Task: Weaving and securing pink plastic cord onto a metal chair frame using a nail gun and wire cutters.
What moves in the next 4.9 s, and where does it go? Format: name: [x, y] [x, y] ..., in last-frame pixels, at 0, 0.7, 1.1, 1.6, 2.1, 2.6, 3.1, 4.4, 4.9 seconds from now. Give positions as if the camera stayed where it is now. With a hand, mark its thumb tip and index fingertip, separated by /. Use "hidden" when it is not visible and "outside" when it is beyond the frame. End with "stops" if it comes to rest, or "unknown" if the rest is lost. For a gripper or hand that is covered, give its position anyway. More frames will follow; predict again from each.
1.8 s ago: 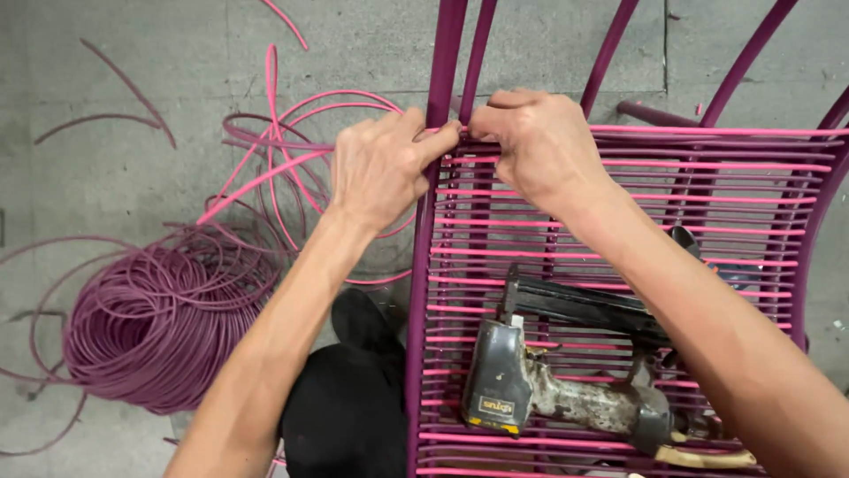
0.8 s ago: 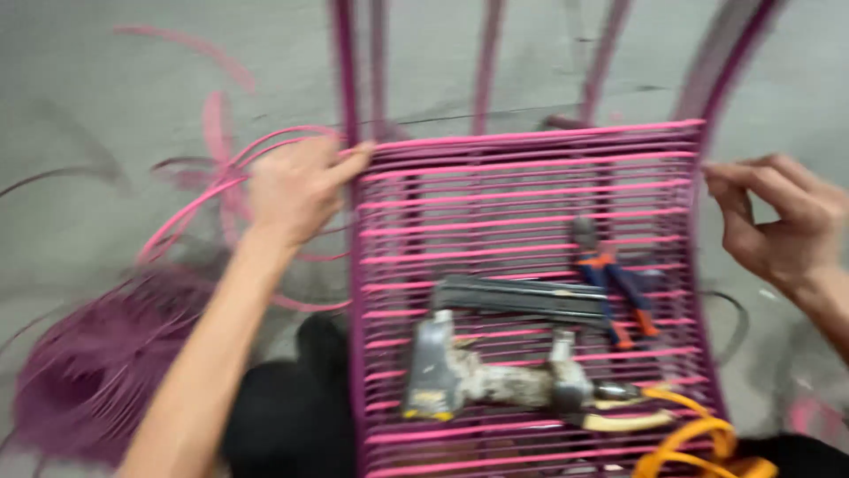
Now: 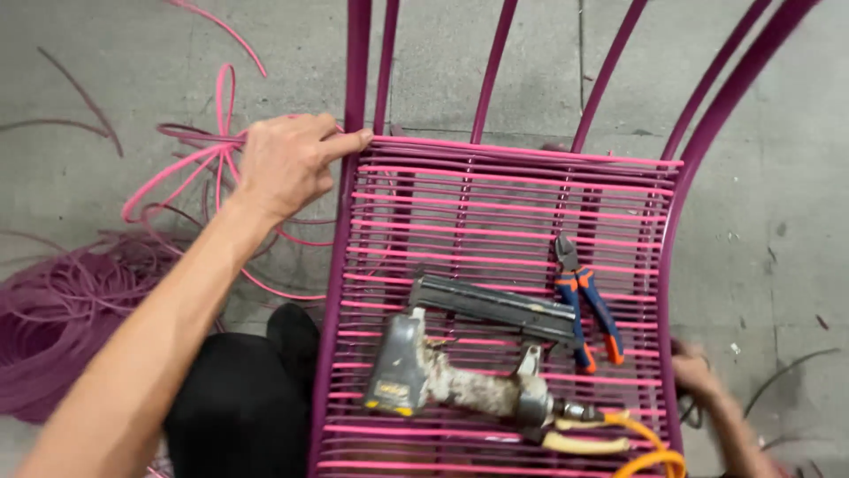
pink plastic cord: [371, 138] [388, 126] [382, 128] [377, 128] stops
blue Bosch heat gun: hidden [592, 183] [537, 197] [537, 211] [503, 215] [495, 217] [539, 219] [518, 225] [571, 234]
left hand: [329, 159]/[367, 138] [349, 148]/[385, 127] [337, 139]/[374, 126] [339, 132]/[359, 123] [357, 129]/[354, 121] stops
right hand: [657, 357]/[651, 348] [645, 213]/[580, 227] [587, 199]/[523, 202] [587, 202]/[522, 216] [569, 218]/[489, 224] [554, 223]/[479, 227] [602, 209]/[529, 222] [570, 223]/[514, 240] [623, 209]/[562, 240]

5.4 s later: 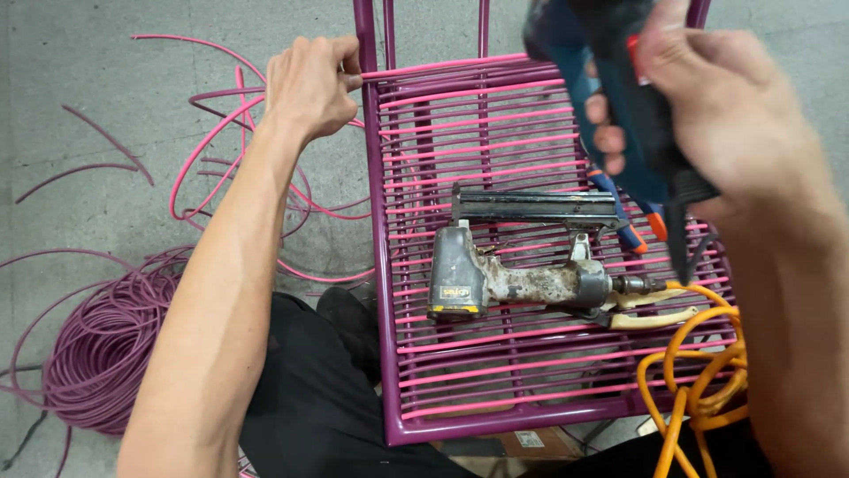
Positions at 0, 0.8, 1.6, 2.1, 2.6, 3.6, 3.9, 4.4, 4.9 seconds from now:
pink plastic cord: [367, 76] [366, 76] [363, 76] [374, 72] [361, 84] [405, 84] [409, 86] [417, 93] [392, 101]
blue Bosch heat gun: [613, 77] [595, 63] [523, 76] [717, 78] [753, 158] hidden hidden hidden hidden
left hand: [346, 84]/[348, 78] [345, 81]/[348, 76] [343, 82]/[345, 76] [349, 81]/[349, 75] [336, 93]/[343, 86] [361, 104]/[396, 83] [355, 111]/[397, 84] [372, 125]/[407, 94] [383, 119]/[406, 94]
right hand: [653, 18]/[621, 71] [671, 2]/[593, 38] [581, 33]/[510, 91] [756, 47]/[696, 40] [758, 196]/[767, 184] [576, 86]/[567, 67] [440, 86]/[426, 82] [457, 110]/[429, 88] [458, 104]/[434, 86]

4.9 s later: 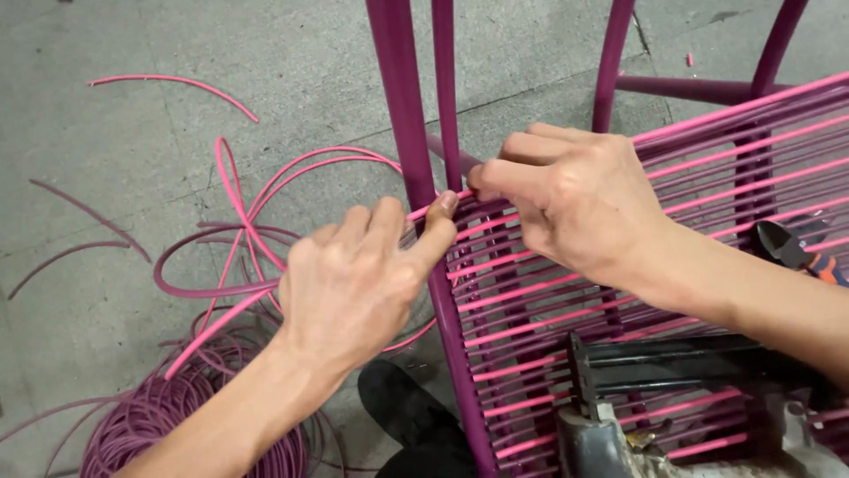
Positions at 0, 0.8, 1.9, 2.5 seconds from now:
worn grey pneumatic nail gun: [670, 428] [670, 428] [697, 301] [662, 320]
left hand: [413, 246]/[444, 203] [410, 236]/[441, 193] [420, 249]/[430, 208] [440, 247]/[438, 224]
right hand: [526, 199]/[487, 181] [721, 255]/[693, 239] [717, 394]/[730, 342] [738, 378]/[695, 288]

